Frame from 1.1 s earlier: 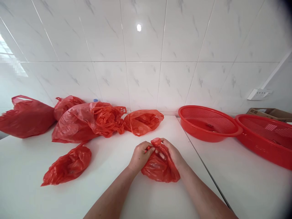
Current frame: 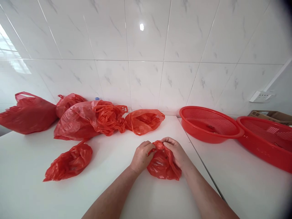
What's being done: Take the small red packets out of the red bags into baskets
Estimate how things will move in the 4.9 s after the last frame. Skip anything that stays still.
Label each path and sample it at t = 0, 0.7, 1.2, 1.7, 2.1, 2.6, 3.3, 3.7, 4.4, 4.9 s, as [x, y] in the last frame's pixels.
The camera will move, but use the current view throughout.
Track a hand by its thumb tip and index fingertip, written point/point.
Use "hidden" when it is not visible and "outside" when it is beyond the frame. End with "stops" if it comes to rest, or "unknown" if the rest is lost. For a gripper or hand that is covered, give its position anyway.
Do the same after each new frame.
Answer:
small red plastic bag with contents: [163, 162] [162, 148] [163, 151] [158, 161] [129, 162] [105, 165] outside outside hidden hidden
small crumpled red plastic bag: [69, 163] [69, 163] [69, 163] [69, 163] [69, 163] [69, 164] outside outside hidden hidden
left hand: [152, 151]/[156, 151] [139, 139]/[141, 141] [158, 157]/[149, 134] [159, 160]/[156, 149] [125, 160]/[121, 156] [98, 164]/[91, 149] outside outside [43, 179]/[48, 172] [129, 154]/[128, 145]
right hand: [165, 142]/[163, 143] [183, 137]/[188, 137] [164, 143]/[164, 136] [154, 151]/[153, 150] [155, 150]/[153, 148] [155, 152]/[154, 149] [155, 153]/[154, 151] [155, 154]/[154, 153] [153, 154]/[151, 153] [146, 145]/[146, 136]

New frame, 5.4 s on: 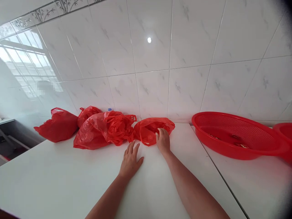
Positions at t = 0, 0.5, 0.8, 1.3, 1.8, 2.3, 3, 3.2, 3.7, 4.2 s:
thin red plastic bag with handles: [154, 130] [154, 127] [155, 128] [163, 135] [194, 159] [190, 152] [192, 144] [189, 150] [190, 170] [183, 157]
crumpled empty red plastic bag: hidden hidden hidden hidden [168, 162] [164, 155] [159, 127] [163, 129] [167, 134] [167, 134]
left hand: [141, 157]/[140, 144] [155, 139]/[152, 130] [152, 138]/[147, 129] [149, 136]/[148, 134] [148, 136]/[146, 134] [179, 177]/[177, 157] [161, 135]/[157, 129] [165, 135]/[163, 130] [180, 164]/[182, 150] [155, 149]/[158, 148]
right hand: [158, 133]/[157, 128] [156, 132]/[156, 132] [165, 128]/[163, 128] [180, 137]/[182, 143] [221, 149]/[217, 149] [210, 148]/[211, 149] [220, 146]/[213, 145] [210, 147]/[206, 149] [202, 155]/[199, 148] [211, 148]/[212, 148]

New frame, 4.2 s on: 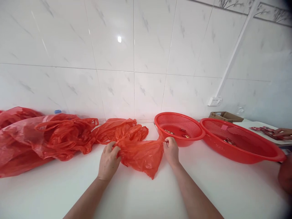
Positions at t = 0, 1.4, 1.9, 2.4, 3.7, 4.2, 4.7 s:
thin red plastic bag with handles: [142, 156] [143, 160] [139, 150] [141, 158] [144, 162] [147, 161] [135, 164]
left hand: [117, 154]/[119, 152] [128, 158]/[123, 146] [111, 147]/[107, 145] [128, 156]/[134, 152] [119, 155]/[119, 150] [134, 169]/[140, 168] [126, 163]/[125, 151]
right hand: [165, 142]/[165, 143] [136, 158]/[137, 159] unknown

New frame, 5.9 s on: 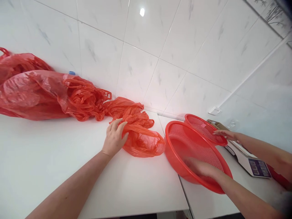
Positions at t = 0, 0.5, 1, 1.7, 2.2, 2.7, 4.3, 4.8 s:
thin red plastic bag with handles: [142, 142] [143, 142] [143, 142] [141, 154] [142, 153] [142, 154] [133, 142] [123, 157]
handful of small red packets: hidden hidden [179, 141] [134, 151] [134, 151] [134, 151] hidden [118, 156]
left hand: [126, 132]/[127, 123] [124, 131]/[120, 123] [127, 133]/[125, 131] [125, 132]/[125, 131] [126, 132]/[125, 131] [126, 133]/[125, 131] [106, 121]/[107, 112] [100, 149]/[107, 133]

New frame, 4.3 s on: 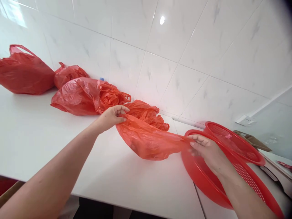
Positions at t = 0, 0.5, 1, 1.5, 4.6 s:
thin red plastic bag with handles: [151, 141] [142, 153] [142, 153] [146, 149] [147, 161]
left hand: [128, 120]/[129, 112] [123, 143]/[129, 130] [111, 139]/[112, 131] [122, 121]/[120, 112] [131, 146]/[128, 146]
right hand: [189, 141]/[186, 138] [169, 156]/[161, 154] unknown

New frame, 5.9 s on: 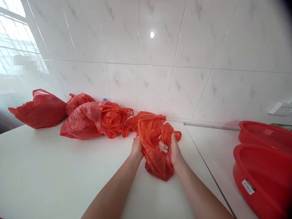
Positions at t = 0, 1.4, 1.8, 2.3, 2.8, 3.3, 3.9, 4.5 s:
thin red plastic bag with handles: [158, 155] [160, 158] [160, 158] [159, 157] [159, 158] [158, 156] [160, 151] [160, 147]
right hand: [170, 133]/[161, 139] [167, 135]/[156, 138] [159, 143]/[156, 136] [160, 145]/[158, 142] [160, 144]/[159, 141] [160, 144]/[159, 141] [175, 137]/[176, 135] [177, 137]/[177, 138]

